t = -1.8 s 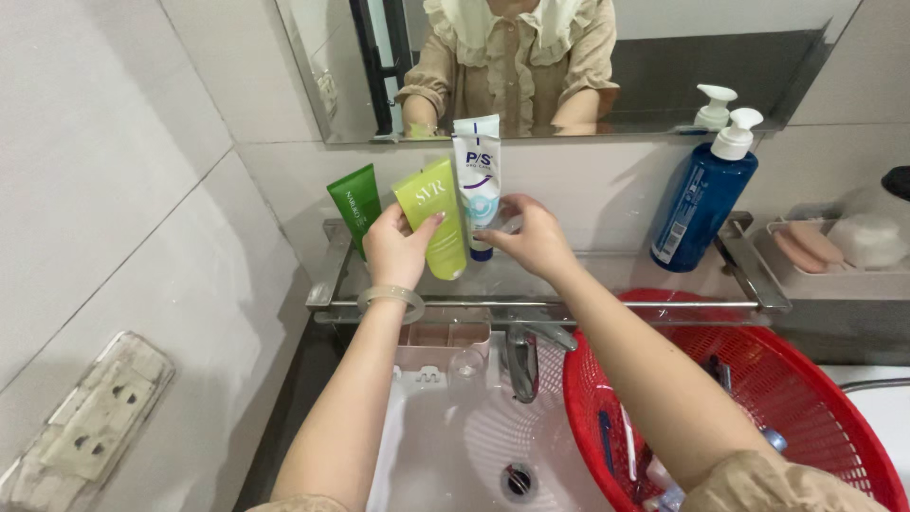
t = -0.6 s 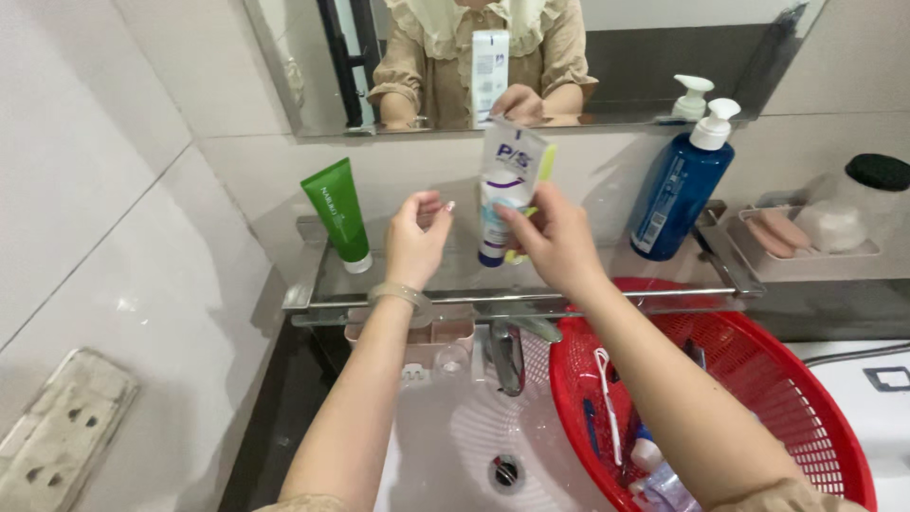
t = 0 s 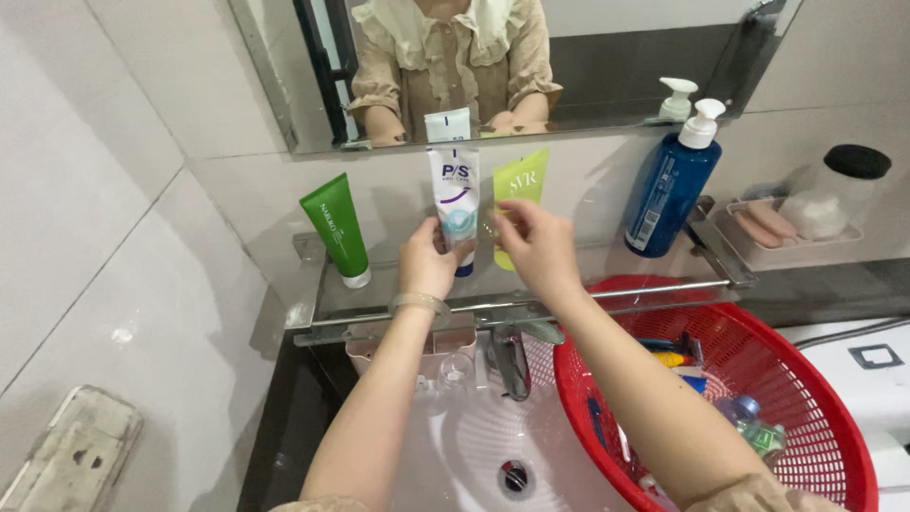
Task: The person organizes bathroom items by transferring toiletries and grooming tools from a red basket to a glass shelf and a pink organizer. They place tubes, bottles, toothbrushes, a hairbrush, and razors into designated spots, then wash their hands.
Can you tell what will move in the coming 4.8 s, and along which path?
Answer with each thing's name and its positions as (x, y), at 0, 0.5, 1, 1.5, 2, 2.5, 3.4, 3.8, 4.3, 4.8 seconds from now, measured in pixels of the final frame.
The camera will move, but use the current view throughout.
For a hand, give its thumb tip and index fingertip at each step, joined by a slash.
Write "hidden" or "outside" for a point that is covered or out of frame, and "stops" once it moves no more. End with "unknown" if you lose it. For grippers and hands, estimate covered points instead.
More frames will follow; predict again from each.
small dropper bottle with black cap: hidden hidden (614, 354) (614, 354) (614, 354) (615, 351) (654, 352) (692, 291) (518, 261) (332, 267)
small yellow bottle with red cap: (670, 358) (670, 358) (670, 358) (670, 358) (679, 355) (687, 352) (717, 348) (717, 243) (700, 243) (684, 243)
left hand: (472, 243)/(453, 227) (485, 247)/(465, 232) (466, 241)/(434, 220) (628, 385)/(619, 367) (606, 373)/(604, 362) (599, 367)/(598, 360) (654, 352)/(642, 343) (686, 288)/(674, 276) (514, 252)/(508, 239) (335, 264)/(328, 256)
right hand: (493, 220)/(500, 206) (499, 246)/(542, 201) (595, 242)/(598, 241) (636, 379)/(632, 391) (654, 359)/(647, 352) (702, 354)/(687, 348) (707, 361)/(686, 344) (708, 251)/(715, 223) (656, 244)/(678, 205) (432, 333)/(422, 292)

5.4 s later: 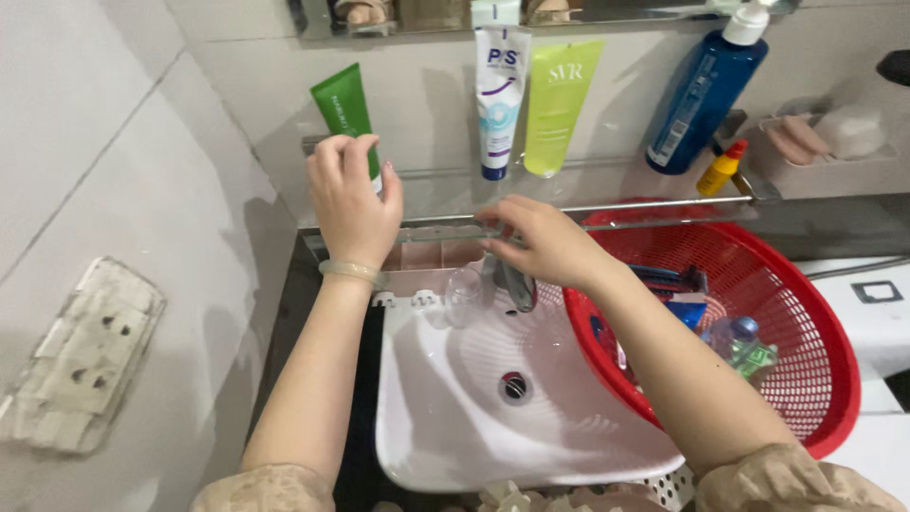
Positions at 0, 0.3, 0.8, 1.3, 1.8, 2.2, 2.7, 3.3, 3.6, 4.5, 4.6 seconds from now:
clear blue L'Oreal micellar water bottle: (728, 340) (728, 340) (728, 340) (728, 340) (728, 340) (728, 340) (719, 357) (794, 141) (705, 120) (717, 127) (717, 127)
pink and white tongue scraper: (630, 333) (630, 333) (630, 333) (642, 295) (628, 294) (614, 300) stops
left hand: (387, 168)/(374, 140) (581, 250)/(591, 230) (597, 337)/(594, 325) (631, 332)/(611, 307) (600, 305)/(585, 295) (714, 330)/(677, 299) (740, 352)/(718, 314) (725, 200)/(679, 130) (702, 174)/(664, 115) (734, 323)/(710, 283) (703, 363)/(676, 315)
right hand: (488, 247)/(484, 220) (620, 254)/(616, 246) (678, 316)/(673, 313) (684, 308)/(675, 299) (718, 292)/(705, 288) (734, 311)/(734, 322) (751, 312)/(721, 301) (768, 180)/(774, 98) (707, 153)/(718, 76) (710, 301)/(710, 297) (683, 321)/(683, 315)

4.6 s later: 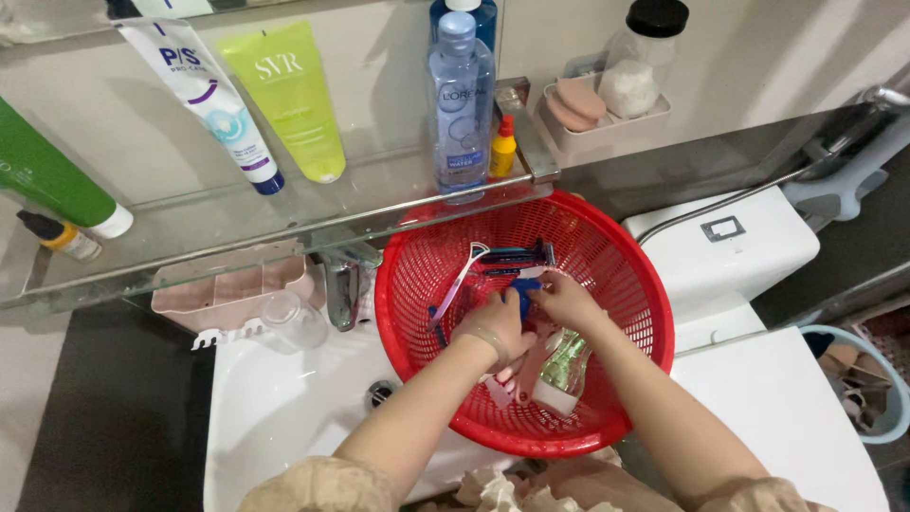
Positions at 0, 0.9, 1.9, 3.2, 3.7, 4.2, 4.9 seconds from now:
blue Hada Labo tube: (520, 297) (419, 246) (403, 103) (409, 78) stops
green pH Care bottle: (564, 370) (564, 370) (564, 370) (564, 370) (562, 376) (473, 285) (399, 148)
left hand: (532, 337)/(511, 292) (405, 290)/(408, 251) (420, 146)/(401, 131) (544, 349)/(523, 317) (542, 406)/(534, 362) (485, 302)/(486, 251) (409, 156)/(388, 117)
right hand: (529, 293)/(533, 285) (438, 265)/(431, 244) (521, 138)/(515, 133) (571, 366)/(550, 318) (561, 370)/(544, 339) (536, 267)/(519, 267) (489, 246)/(479, 242)

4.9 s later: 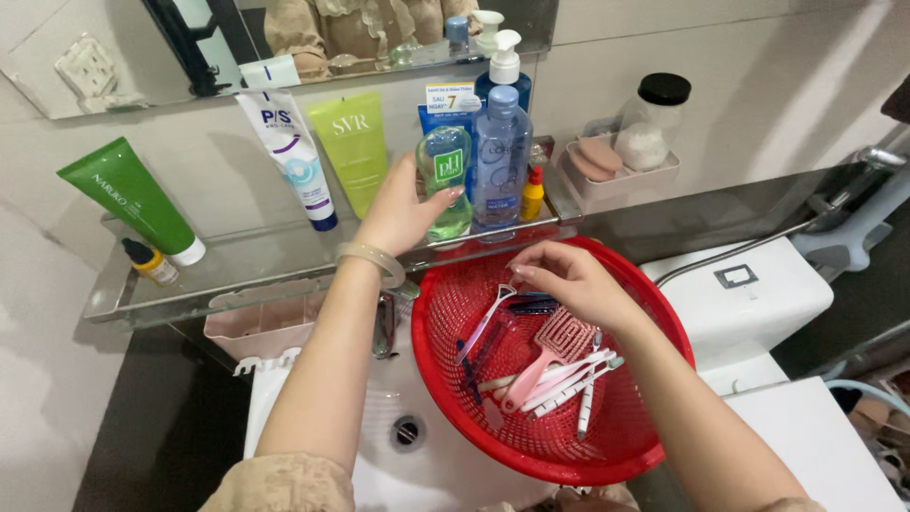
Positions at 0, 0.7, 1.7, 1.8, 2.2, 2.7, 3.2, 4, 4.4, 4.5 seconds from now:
pink hairbrush: (552, 353) (552, 353) (552, 353) (562, 327) (536, 321) (540, 319) (527, 304) stops
bunch of toothbrushes: (569, 384) (569, 384) (569, 384) (569, 384) (569, 384) (569, 384) (543, 376) (544, 380) (539, 370) (540, 371)
left hand: (456, 191)/(437, 160) (513, 308)/(517, 288) (561, 363)/(562, 339) (563, 369)/(554, 342) (569, 372)/(537, 339) (534, 364)/(532, 353) (498, 349)/(490, 329) (562, 373)/(537, 365) (483, 390)/(485, 353) (494, 389)/(491, 349)
right hand: (525, 270)/(515, 268) (563, 281)/(560, 287) (606, 390)/(598, 382) (601, 387)/(592, 378) (585, 373)/(581, 366) (580, 372)/(575, 371) (571, 368)/(570, 367) (560, 360)/(546, 366) (569, 359)/(570, 352) (567, 358)/(567, 349)

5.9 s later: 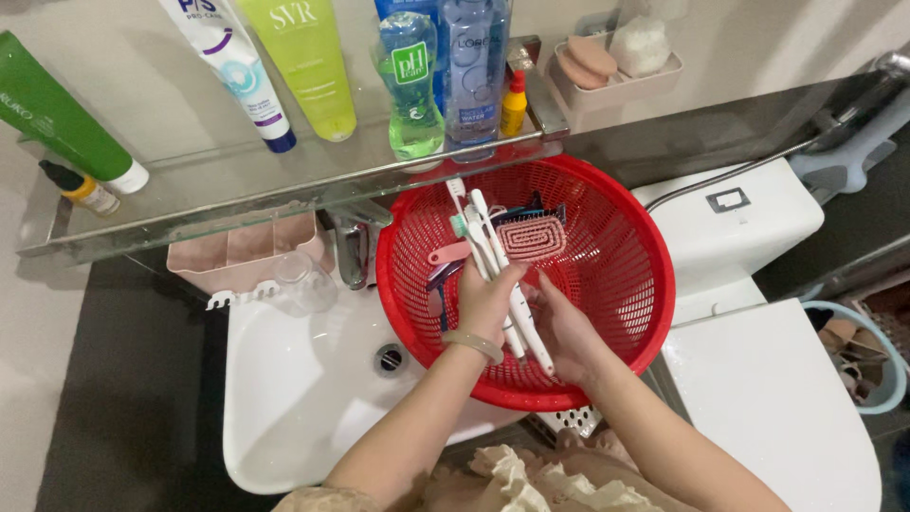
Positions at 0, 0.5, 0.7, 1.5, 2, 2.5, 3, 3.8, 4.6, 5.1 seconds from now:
bunch of toothbrushes: (498, 277) (499, 283) (496, 286) (486, 294) (509, 287) (528, 273) (524, 261) (446, 270) (383, 277) (408, 268)
pink three-compartment organizer: (246, 253) (246, 253) (246, 253) (246, 253) (246, 253) (246, 253) (258, 249) (277, 260) (253, 309) (260, 350)
left hand: (523, 264)/(506, 252) (494, 257)/(504, 247) (491, 260)/(497, 246) (472, 265)/(481, 259) (527, 280)/(530, 274) (527, 289)/(513, 262) (237, 268)/(188, 286) (216, 261)/(233, 258) (172, 336)/(192, 325) (160, 400)/(185, 381)
right hand: (541, 272)/(506, 289) (538, 303)/(545, 278) (539, 314)/(540, 285) (599, 280)/(553, 284) (535, 274)/(520, 260) (531, 239)/(507, 244) (537, 224)/(527, 229) (484, 224)/(456, 238) (396, 230)/(369, 252) (407, 231)/(385, 252)

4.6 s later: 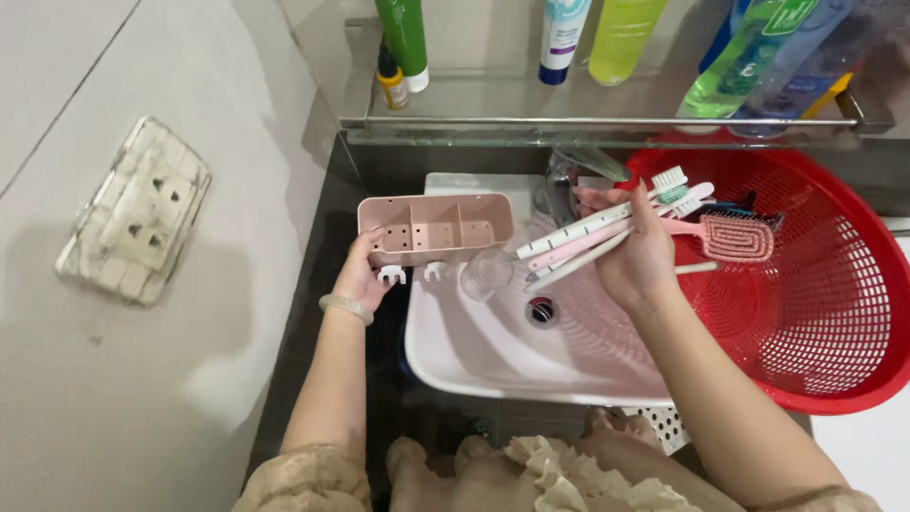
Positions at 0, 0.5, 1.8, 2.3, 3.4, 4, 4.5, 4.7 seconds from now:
bunch of toothbrushes: (614, 229) (652, 222) (709, 247) (732, 225) (588, 225) (593, 222) (579, 214) (571, 203)
pink three-compartment organizer: (435, 230) (457, 271) (483, 307) (484, 322) (511, 284) (509, 275) (497, 270) (491, 267)
left hand: (377, 232)/(385, 229) (384, 281)/(392, 272) (387, 318)/(402, 292) (387, 317)/(406, 304) (448, 299)/(448, 290) (443, 291)/(440, 282) (434, 287)/(430, 280) (429, 288)/(426, 277)
right hand: (646, 186)/(613, 200) (681, 186)/(645, 202) (752, 217)/(713, 232) (745, 201)/(700, 216) (665, 251)/(653, 226) (598, 218)/(588, 209) (581, 219)/(577, 208) (635, 221)/(620, 213)

